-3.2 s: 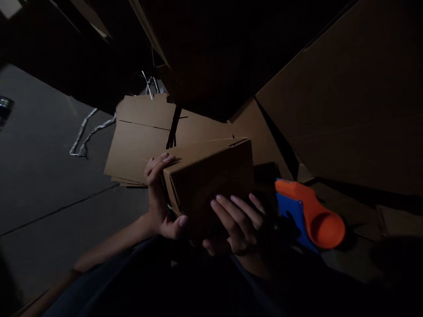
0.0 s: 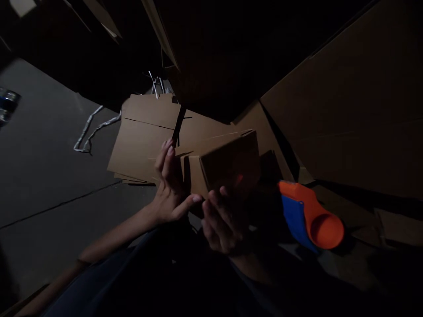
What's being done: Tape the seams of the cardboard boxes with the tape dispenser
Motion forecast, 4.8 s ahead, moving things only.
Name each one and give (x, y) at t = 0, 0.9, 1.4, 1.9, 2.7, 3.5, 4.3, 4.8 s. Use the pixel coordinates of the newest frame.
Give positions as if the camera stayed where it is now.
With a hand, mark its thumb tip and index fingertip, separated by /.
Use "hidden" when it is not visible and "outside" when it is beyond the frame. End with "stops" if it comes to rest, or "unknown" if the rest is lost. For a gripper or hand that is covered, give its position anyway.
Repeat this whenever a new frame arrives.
long brown cardboard box: (215, 169) (217, 166) (213, 156) (212, 152) (211, 159) (212, 159) (213, 173) (218, 167)
left hand: (203, 198)/(179, 144) (163, 157)/(155, 132) (178, 148)/(177, 152) (177, 147)/(176, 154) (170, 154)/(173, 161) (168, 152)/(170, 160) (176, 162)/(176, 158) (188, 159)/(177, 144)
right hand: (206, 223)/(205, 204) (257, 190)/(272, 174) (243, 174)/(249, 160) (244, 172)/(240, 162) (241, 182)/(239, 165) (240, 183)/(239, 168) unknown

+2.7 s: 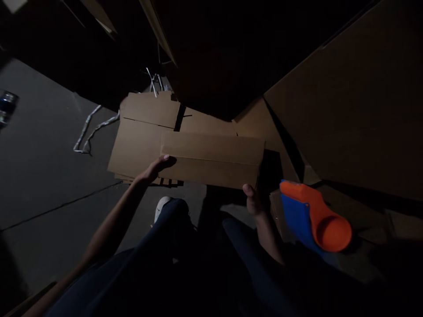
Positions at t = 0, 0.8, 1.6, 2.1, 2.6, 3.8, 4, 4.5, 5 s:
long brown cardboard box: (211, 159) (213, 159) (214, 173) (219, 168) stops
left hand: (170, 154)/(173, 161) (168, 153)/(170, 160) (175, 163)/(176, 159) (188, 160)/(177, 144) (196, 161)/(176, 140) (186, 159)/(177, 139) (183, 159)/(177, 142) (176, 157)/(176, 145) (168, 154)/(173, 147)

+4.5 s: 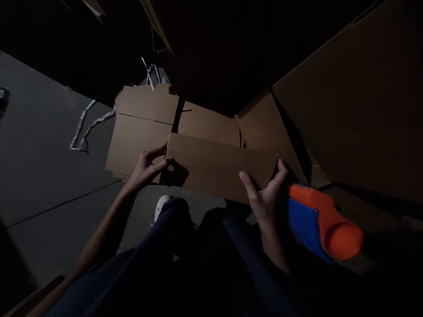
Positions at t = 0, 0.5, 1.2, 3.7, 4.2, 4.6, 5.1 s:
orange and blue tape dispenser: (323, 223) (323, 223) (323, 223) (320, 221) (293, 241) (263, 263) (252, 253)
left hand: (173, 158)/(174, 144) (165, 155)/(171, 146) (170, 158)/(173, 145) (164, 154)/(166, 149) (142, 148)/(143, 145) (173, 180)/(168, 158) (206, 235)/(204, 239)
right hand: (241, 173)/(275, 156) (242, 174)/(276, 157) (241, 174)/(276, 157) (294, 216)/(309, 223) unknown

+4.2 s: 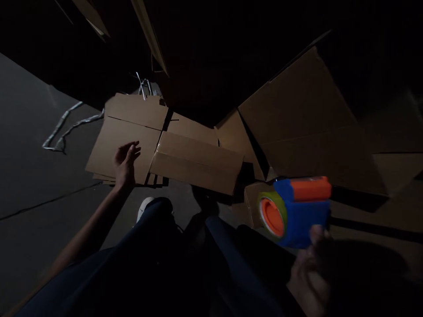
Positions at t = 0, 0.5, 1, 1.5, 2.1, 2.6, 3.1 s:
orange and blue tape dispenser: (254, 216) (234, 231) (226, 226) (216, 231) (216, 226) (218, 227) (202, 209)
left hand: (135, 145)/(135, 144) (166, 167)/(162, 152) (192, 206)/(189, 216) (198, 221)/(177, 226) (199, 217)/(178, 218) (198, 216)/(180, 231) (184, 188)/(162, 209)

